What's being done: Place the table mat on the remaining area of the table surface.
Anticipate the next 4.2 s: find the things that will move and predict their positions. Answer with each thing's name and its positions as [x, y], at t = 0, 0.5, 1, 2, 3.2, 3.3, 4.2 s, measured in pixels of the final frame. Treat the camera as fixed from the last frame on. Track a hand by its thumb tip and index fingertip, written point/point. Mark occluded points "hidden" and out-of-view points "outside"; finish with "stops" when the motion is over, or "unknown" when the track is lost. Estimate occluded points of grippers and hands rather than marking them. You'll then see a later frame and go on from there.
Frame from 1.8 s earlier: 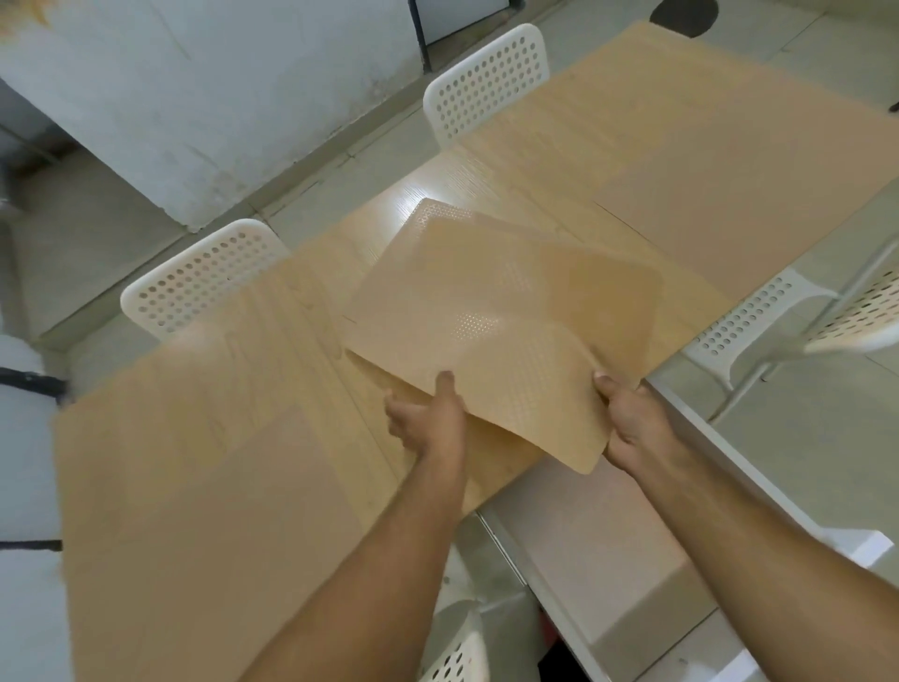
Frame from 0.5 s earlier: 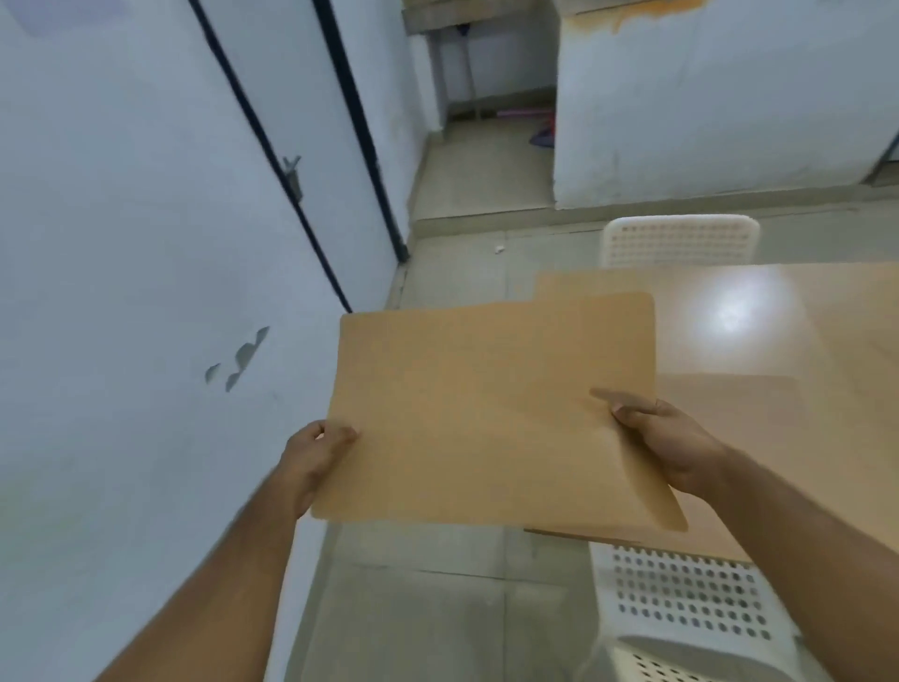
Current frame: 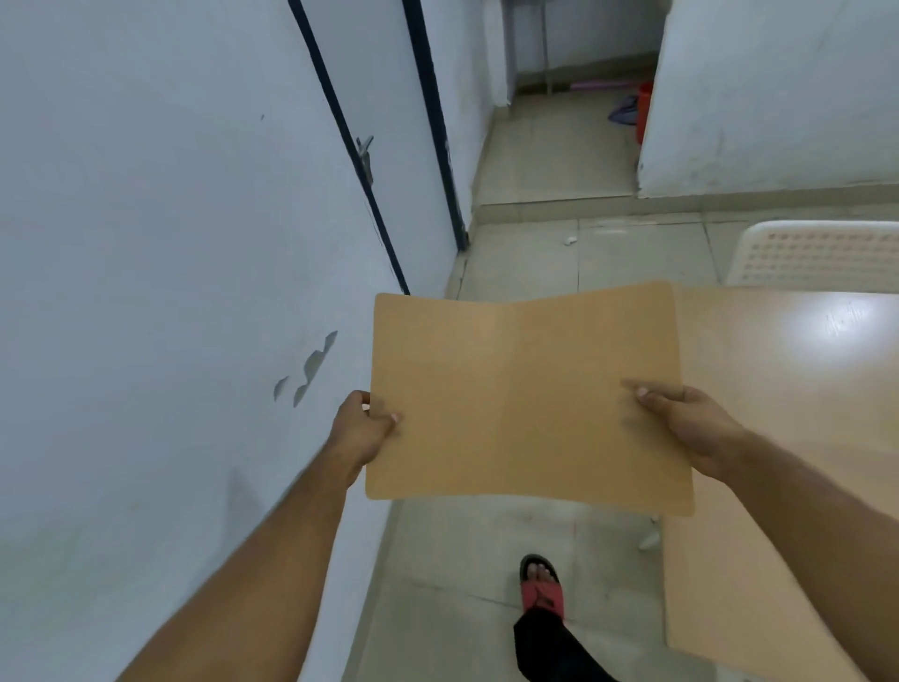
tan textured table mat: [523, 397] [537, 256] [609, 166] outside [805, 327] [801, 328] [804, 338]
left hand: [396, 411]/[383, 398] [422, 249]/[431, 246] [525, 144]/[531, 141] outside outside outside outside
right hand: [637, 390]/[623, 384] [625, 260]/[621, 258] [691, 181]/[692, 182] outside [697, 322]/[682, 336] [695, 323]/[671, 341] [706, 333]/[676, 352]

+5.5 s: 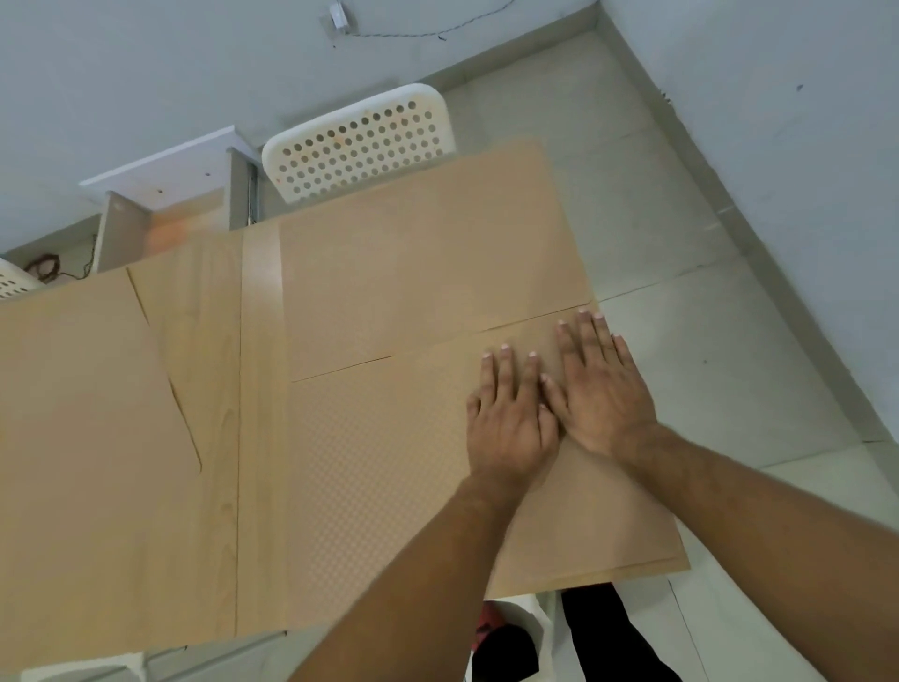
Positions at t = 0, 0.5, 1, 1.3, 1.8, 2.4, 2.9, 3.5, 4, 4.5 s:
tan textured table mat: [457, 464] [444, 458] [466, 429] [494, 420] [548, 406] [556, 418] [536, 429] [499, 461] [500, 448] [550, 410]
left hand: [542, 400]/[529, 354] [546, 403]/[529, 359] [506, 498]/[473, 441] [393, 513]/[358, 460] [359, 504]/[339, 459] [385, 528]/[361, 478] [388, 395]/[371, 352] [420, 400]/[400, 361] [412, 412]/[391, 371] [149, 615]/[159, 560]
right hand: [546, 371]/[566, 319] [580, 492]/[600, 430] [588, 485]/[602, 427] [557, 488]/[575, 432] [389, 488]/[394, 435] [398, 480]/[400, 431] [407, 428]/[403, 374] [527, 373]/[558, 323] [457, 426]/[477, 365] [180, 582]/[192, 506]

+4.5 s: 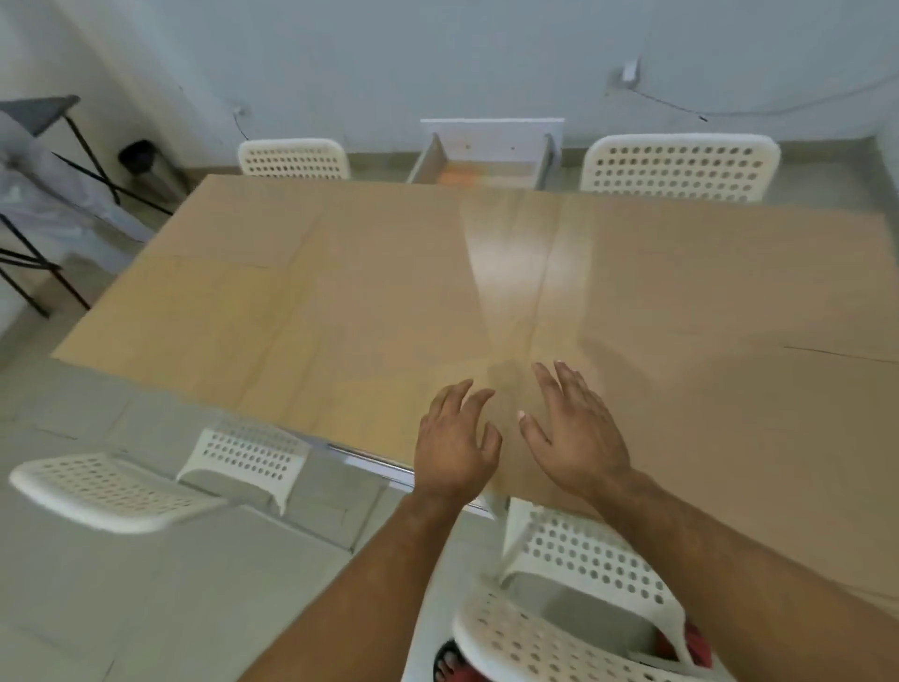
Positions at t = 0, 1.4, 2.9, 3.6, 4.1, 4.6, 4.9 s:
tan textured table mat: [400, 281] [410, 277] [394, 267] [191, 307] [129, 349] [181, 330] [205, 333]
left hand: [490, 424]/[486, 392] [357, 374]/[370, 315] [285, 255]/[294, 284] outside outside [31, 302]/[39, 303] [72, 298]/[78, 292]
right hand: [523, 412]/[540, 363] [377, 343]/[403, 324] [379, 305]/[383, 299] [184, 320]/[193, 314] [107, 364]/[117, 357] [177, 324]/[197, 323] [207, 335]/[237, 324]

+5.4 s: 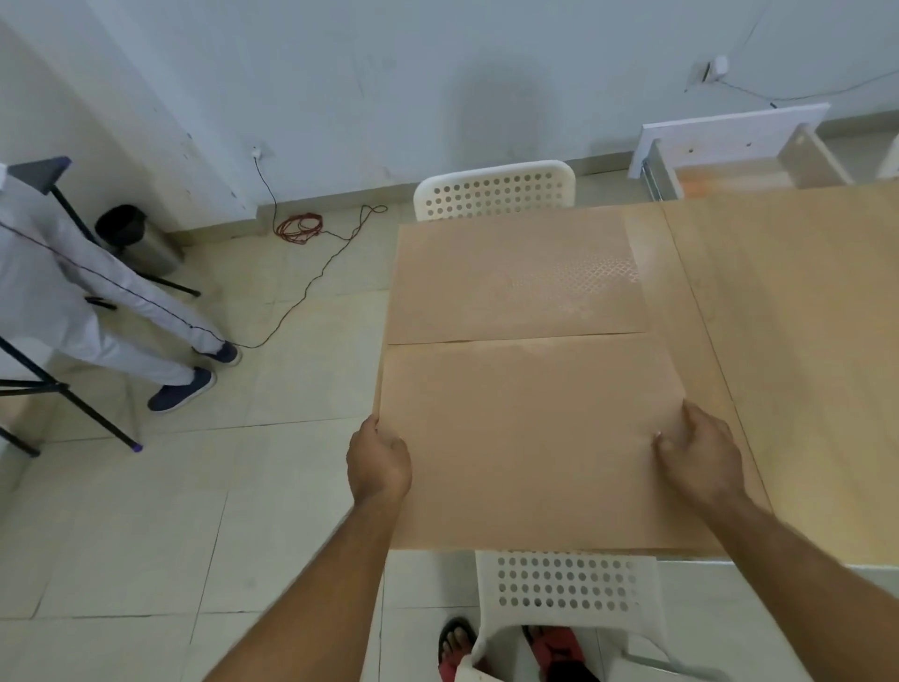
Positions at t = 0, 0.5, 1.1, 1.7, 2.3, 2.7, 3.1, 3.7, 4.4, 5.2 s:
tan textured table mat: [541, 439] [524, 432] [520, 430] [539, 426] [532, 419] [535, 426] [532, 427] [515, 427] stops
left hand: [394, 437]/[374, 416] [393, 427]/[371, 403] [391, 436]/[372, 418] [555, 400]/[542, 355] [594, 397]/[585, 359] [598, 425]/[588, 387] [500, 480]/[474, 424] [403, 446]/[387, 411] [444, 389]/[436, 359] [473, 390]/[448, 351]
right hand: [659, 436]/[691, 406] [632, 437]/[664, 410] [605, 435]/[619, 403] [605, 381]/[623, 349] [617, 413]/[636, 379] [620, 471]/[640, 429] [620, 469]/[641, 428] [487, 438]/[502, 395] [477, 403]/[494, 367] [518, 377]/[536, 346]

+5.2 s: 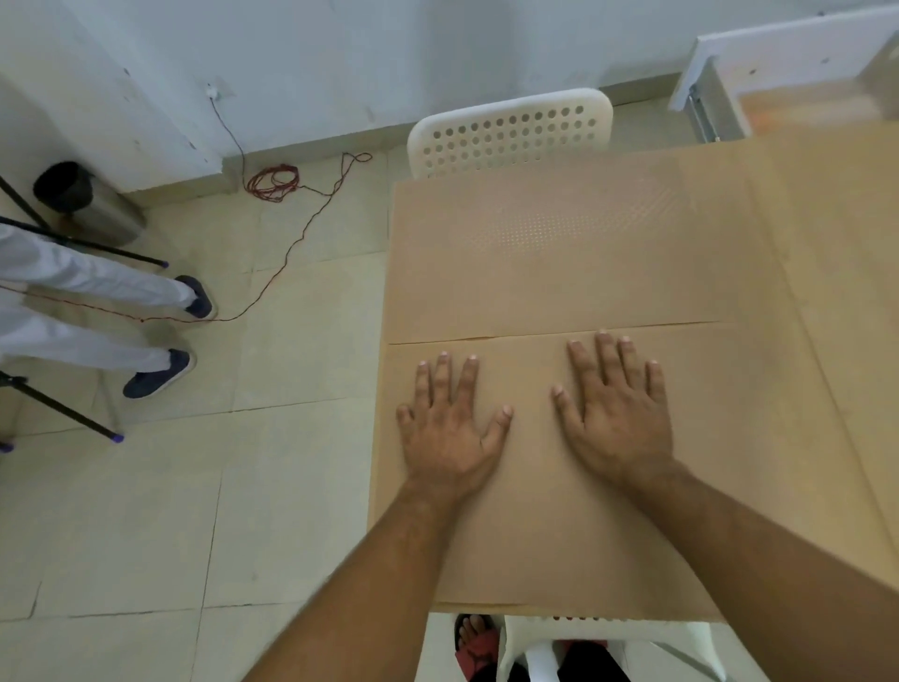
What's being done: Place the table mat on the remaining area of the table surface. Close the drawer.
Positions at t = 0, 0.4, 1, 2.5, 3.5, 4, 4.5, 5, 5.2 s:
tan textured table mat: [562, 464] [555, 464] [585, 459] [587, 513] stops
white table drawer: [801, 84] [801, 84] [801, 84] [801, 84] [801, 84] [801, 84] [801, 84] [801, 84] [817, 92]
left hand: [502, 407]/[467, 354] [506, 405]/[470, 354] [467, 501]/[435, 439] [63, 271]/[68, 215] outside outside outside outside outside
right hand: [560, 388]/[579, 343] [650, 368]/[696, 329] [503, 421]/[519, 373] [100, 276]/[140, 203] outside outside outside outside outside

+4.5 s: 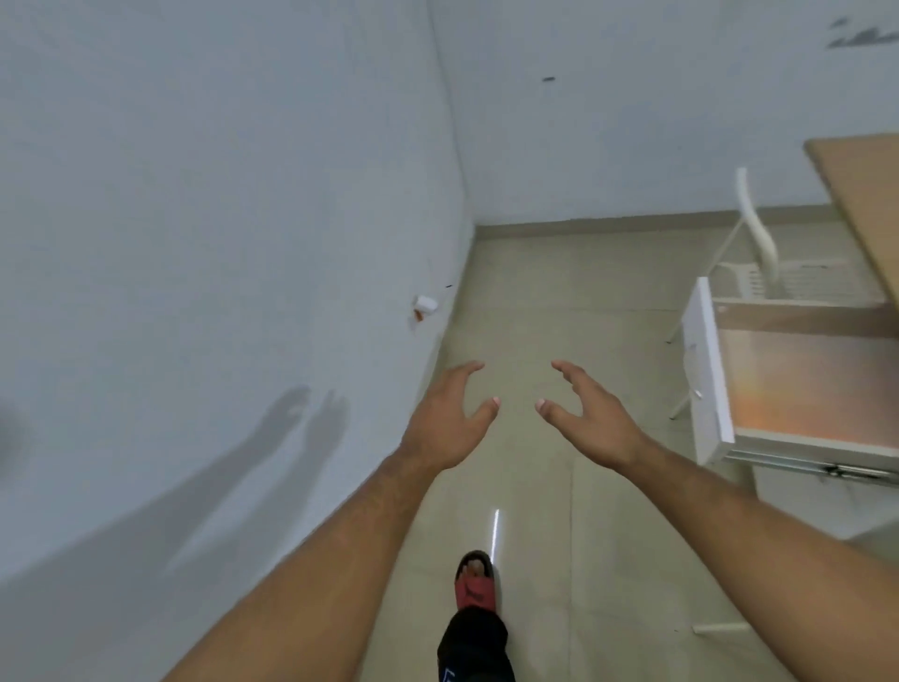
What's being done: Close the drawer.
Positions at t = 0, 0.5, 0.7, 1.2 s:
white table drawer: [794, 382] [794, 382] [799, 361] [793, 378]
left hand: [498, 397]/[480, 361] [620, 280]/[621, 272] [663, 276]/[660, 282] [723, 283]/[702, 309]
right hand: [538, 401]/[555, 362] [660, 311]/[678, 325] [693, 315]/[686, 334] [733, 350]/[702, 365]

